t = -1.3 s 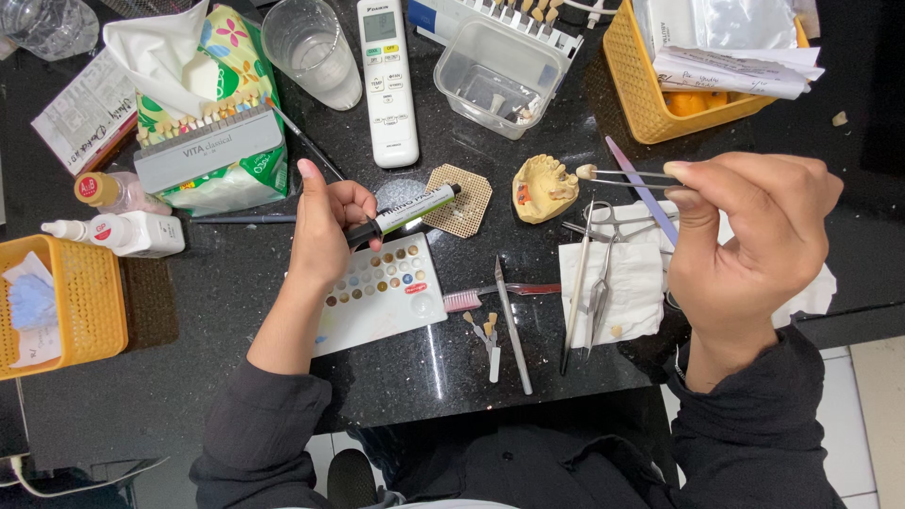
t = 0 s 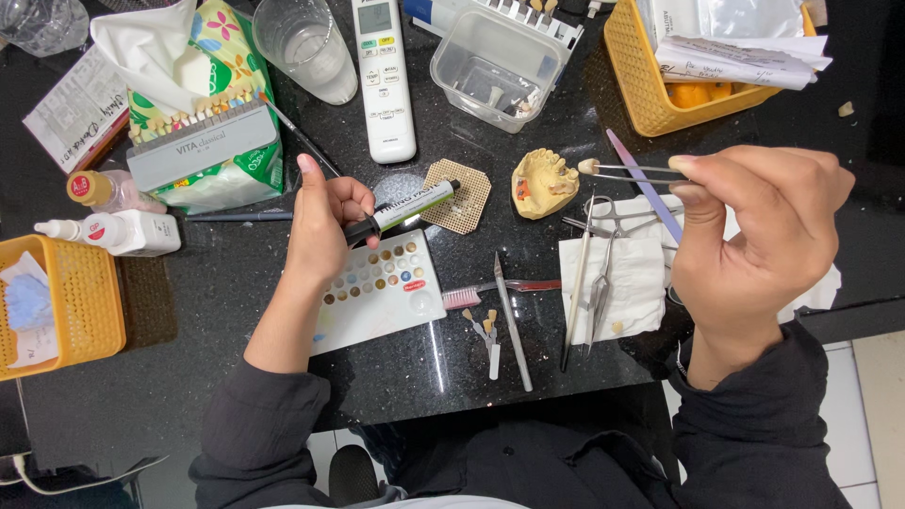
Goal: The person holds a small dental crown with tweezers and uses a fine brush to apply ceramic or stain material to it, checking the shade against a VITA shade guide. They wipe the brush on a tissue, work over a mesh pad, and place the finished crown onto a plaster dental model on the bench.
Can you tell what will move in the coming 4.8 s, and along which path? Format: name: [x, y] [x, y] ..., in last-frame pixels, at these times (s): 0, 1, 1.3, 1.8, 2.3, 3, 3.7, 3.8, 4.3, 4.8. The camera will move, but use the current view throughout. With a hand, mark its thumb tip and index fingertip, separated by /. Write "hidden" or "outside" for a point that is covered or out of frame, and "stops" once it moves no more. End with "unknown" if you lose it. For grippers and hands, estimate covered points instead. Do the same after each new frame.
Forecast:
green and white paste syringe: [402, 211] [400, 218] [399, 219] [361, 233] [335, 275] [312, 239] stops
metal tweezers: [656, 174] [655, 181] [655, 181] [635, 176] [530, 166] stops
small dental crown: [588, 165] [589, 172] [587, 173] [572, 168] [479, 169] stops
left hand: [297, 158]/[365, 215] [300, 166]/[367, 220] [303, 168]/[367, 221] [231, 184]/[319, 232] [183, 199]/[282, 264] [144, 199]/[255, 249] [138, 202]/[248, 245] stops
right hand: [679, 178]/[681, 163] [675, 185]/[679, 169] [676, 185]/[679, 172] [652, 179]/[652, 168] [552, 167]/[538, 166] [538, 166]/[529, 165] stops

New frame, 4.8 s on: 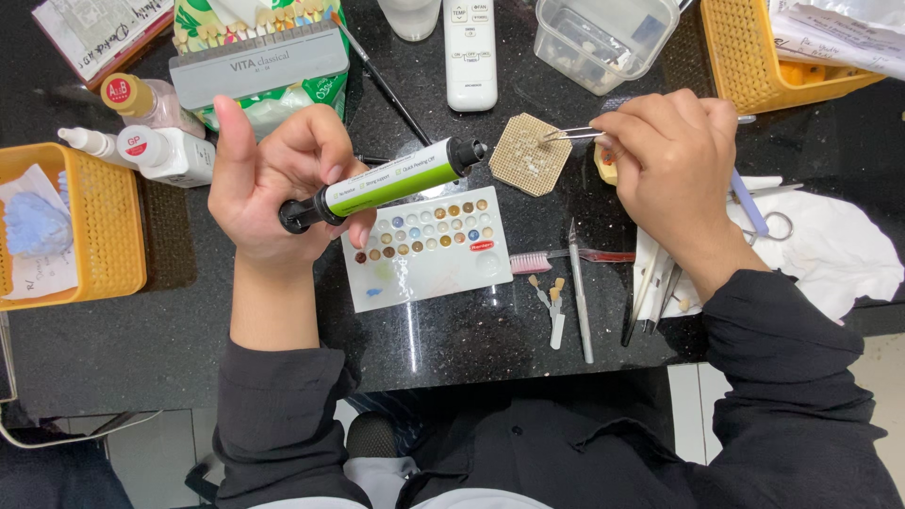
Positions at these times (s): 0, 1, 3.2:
green and white paste syringe: [385, 182] [382, 181] outside
small dental crown: [546, 139] [544, 139] [542, 53]
left hand: [203, 112]/[320, 178] [200, 110]/[318, 178] outside
right hand: [618, 135]/[607, 135] [615, 133]/[602, 128] [652, 45]/[630, 44]

